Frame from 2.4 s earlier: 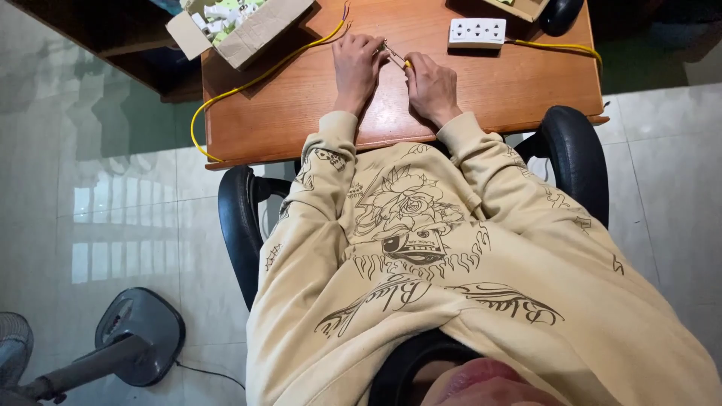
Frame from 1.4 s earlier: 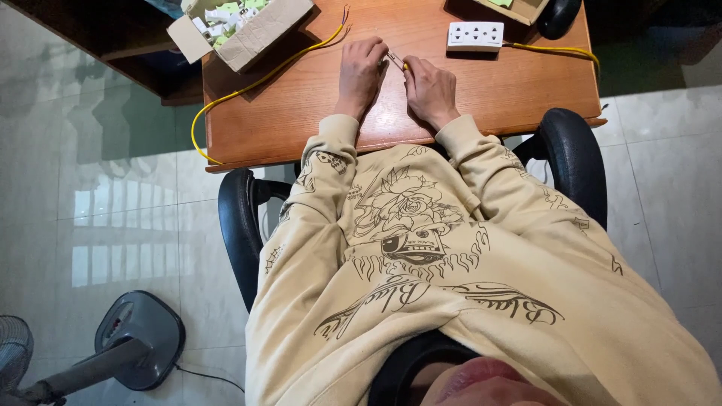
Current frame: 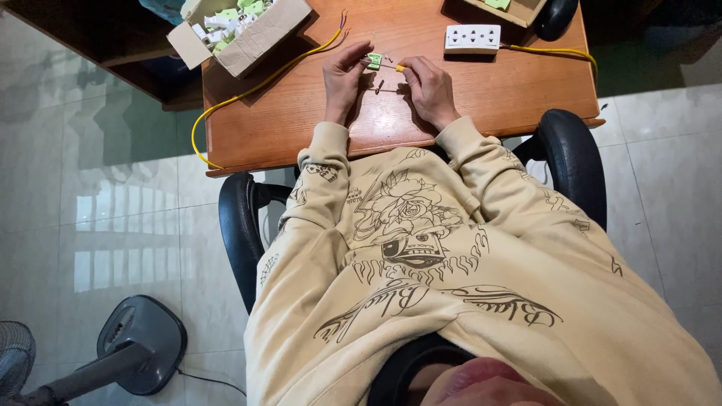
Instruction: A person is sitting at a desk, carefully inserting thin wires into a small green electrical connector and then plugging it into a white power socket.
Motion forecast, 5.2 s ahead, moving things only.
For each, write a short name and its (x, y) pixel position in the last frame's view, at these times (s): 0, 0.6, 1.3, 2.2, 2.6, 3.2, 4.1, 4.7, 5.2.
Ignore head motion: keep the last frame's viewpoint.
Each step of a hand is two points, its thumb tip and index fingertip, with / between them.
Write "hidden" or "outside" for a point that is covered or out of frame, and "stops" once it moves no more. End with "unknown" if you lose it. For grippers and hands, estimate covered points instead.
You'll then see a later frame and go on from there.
yellow-handled screwdriver: (399, 68) (402, 66) (404, 67) (406, 70) (405, 69) (408, 68) (410, 70) (408, 69) (417, 61)
left hand: (373, 58)/(371, 41) (372, 58)/(368, 50) (369, 57)/(365, 50) (373, 64)/(367, 57) (374, 62)/(368, 55) (375, 64)/(370, 57) (375, 65)/(370, 60) (374, 65)/(370, 60) (364, 82)/(367, 80)
right hand: (403, 65)/(400, 66) (404, 64)/(401, 65) (408, 64)/(405, 64) (414, 64)/(409, 46) (412, 65)/(406, 50) (415, 73)/(410, 48) (411, 63)/(416, 42) (416, 60)/(416, 41) (424, 56)/(422, 41)

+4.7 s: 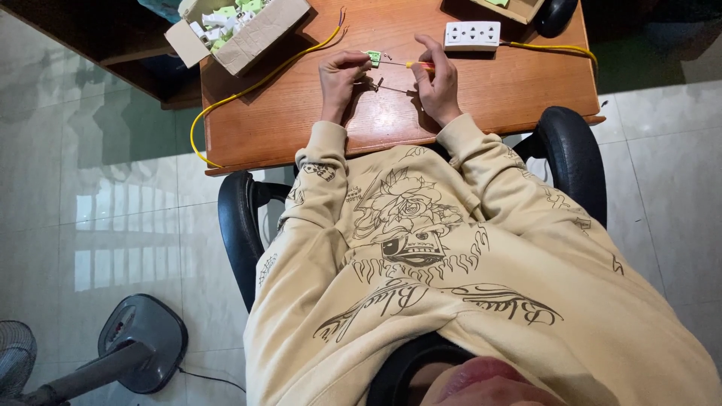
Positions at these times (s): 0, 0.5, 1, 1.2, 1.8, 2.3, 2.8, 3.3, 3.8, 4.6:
small metal plug pin: (370, 61) hidden hidden hidden hidden hidden hidden hidden hidden (366, 80)
small metal plug pin: (378, 86) (378, 86) (379, 84) (376, 78) (366, 58) (370, 62) stops
left hand: (374, 62)/(370, 56) (364, 79)/(367, 77) (389, 90)/(380, 82) (376, 74)/(373, 72) (363, 67)/(367, 53) (373, 64)/(370, 54) (371, 72)/(374, 62) (371, 72)/(371, 62) (372, 71)/(372, 63) (373, 66)/(371, 63)
right hand: (416, 56)/(416, 37) (424, 52)/(422, 37) (423, 53)/(420, 39) (422, 53)/(421, 39) (416, 56)/(409, 48) (409, 58)/(403, 61) (410, 59)/(405, 60) (411, 60)/(406, 51) (413, 63)/(410, 43) (414, 60)/(406, 49)

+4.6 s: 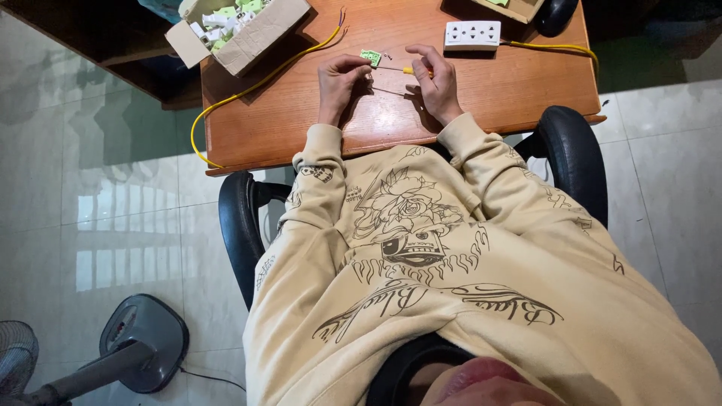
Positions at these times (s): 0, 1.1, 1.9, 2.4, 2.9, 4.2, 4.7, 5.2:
yellow-handled screwdriver: (407, 70) (410, 69) (408, 70) (418, 55) (404, 59) stops
small metal plug pin: (371, 67) (372, 68) (369, 67) (361, 55) (388, 74) (389, 88) (396, 72) (395, 71)
left hand: (374, 66)/(371, 62) (373, 69)/(373, 61) (372, 67)/(371, 62) (364, 58)/(362, 41) (389, 75)/(389, 71) (354, 38)/(354, 33) (396, 79)/(393, 68) (397, 86)/(394, 72)
right hand: (415, 59)/(407, 48) (420, 55)/(413, 44) (414, 58)/(411, 45) (418, 58)/(418, 40) (387, 80)/(392, 69) (388, 86)/(394, 81) (387, 78)/(394, 66) (396, 69)/(397, 67)

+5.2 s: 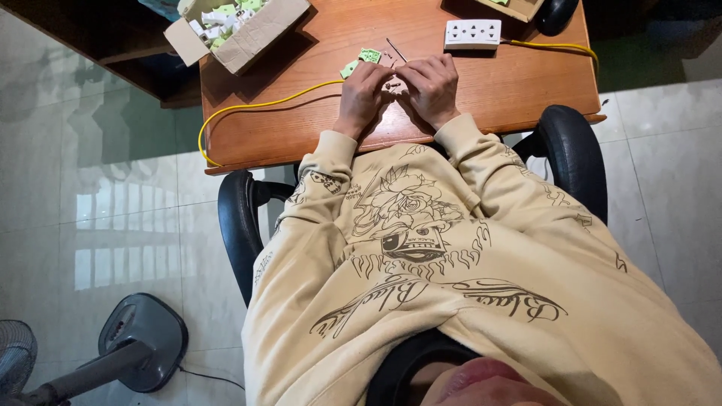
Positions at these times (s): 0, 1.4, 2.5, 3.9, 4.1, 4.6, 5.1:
small metal plug pin: (394, 70) (393, 54) (386, 47) (383, 53) (383, 54) (388, 55) (380, 55)
left hand: (396, 84)/(392, 71) (373, 59)/(379, 47) (375, 55)/(380, 44) (384, 56)/(378, 52) (385, 58)/(379, 54) (388, 57)/(385, 51) (381, 59)/(377, 55)
right hand: (394, 68)/(395, 66) (406, 46)/(399, 49) (402, 37)/(394, 42) (386, 47)/(387, 53) (390, 50)/(386, 51) (389, 46)/(392, 50) (406, 80)/(411, 60)

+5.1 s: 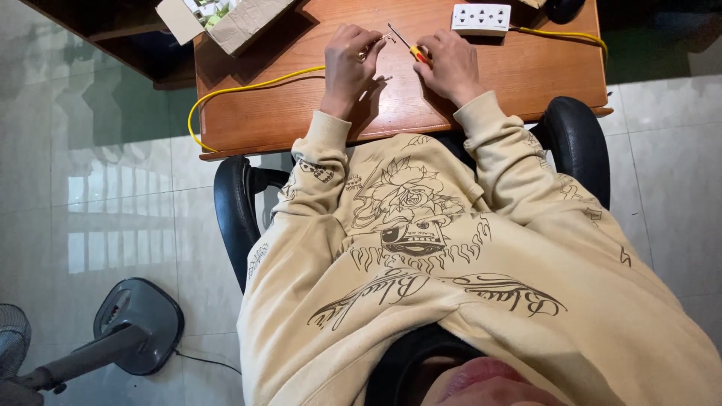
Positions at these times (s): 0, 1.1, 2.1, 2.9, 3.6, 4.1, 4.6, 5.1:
yellow-handled screwdriver: (415, 51) (388, 42) hidden hidden (426, 68) (397, 29) (395, 32) (393, 35)
small metal plug pin: (386, 37) (388, 53) (389, 45) (390, 40) (390, 47) stops
left hand: (387, 42)/(383, 37) (391, 59)/(389, 51) (390, 53)/(384, 23) (394, 50)/(390, 37) (389, 51)/(390, 48) (391, 54)/(389, 46) (390, 56)/(387, 54) (389, 57)/(378, 60)
right hand: (411, 65)/(417, 43) (401, 21)/(384, 29) (396, 32)/(395, 37) (392, 32)/(394, 35) (403, 9)/(401, 17) (394, 12)/(399, 14) (392, 35)/(384, 44) (397, 35)/(398, 48)

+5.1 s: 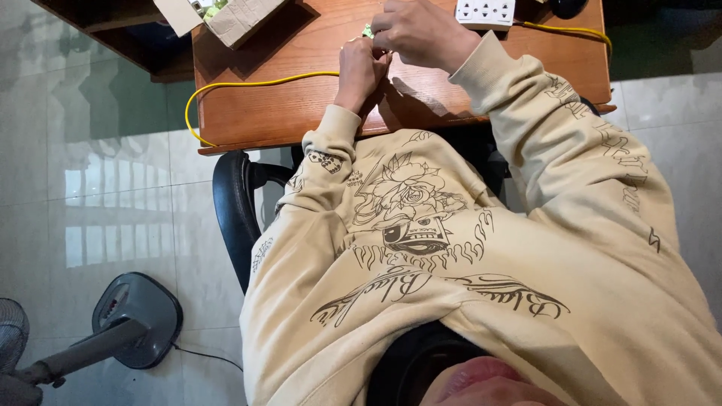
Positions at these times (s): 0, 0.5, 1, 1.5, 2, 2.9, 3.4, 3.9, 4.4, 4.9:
left hand: (388, 55)/(376, 58) (388, 53)/(390, 48) (392, 56)/(390, 50) (384, 52)/(386, 60) (379, 57)/(376, 62) (379, 65)/(383, 61) (386, 56)/(380, 60) (382, 60)/(376, 65) (379, 63)/(379, 62) (381, 59)/(383, 56)
right hand: (396, 34)/(397, 48) (409, 19)/(402, 26) (383, 27)/(394, 37) (400, 34)/(380, 29) (384, 36)/(384, 30) (373, 30)/(394, 33) (383, 35)/(383, 30) (373, 53)/(391, 37) (375, 41)/(388, 36) (381, 38)/(397, 41)

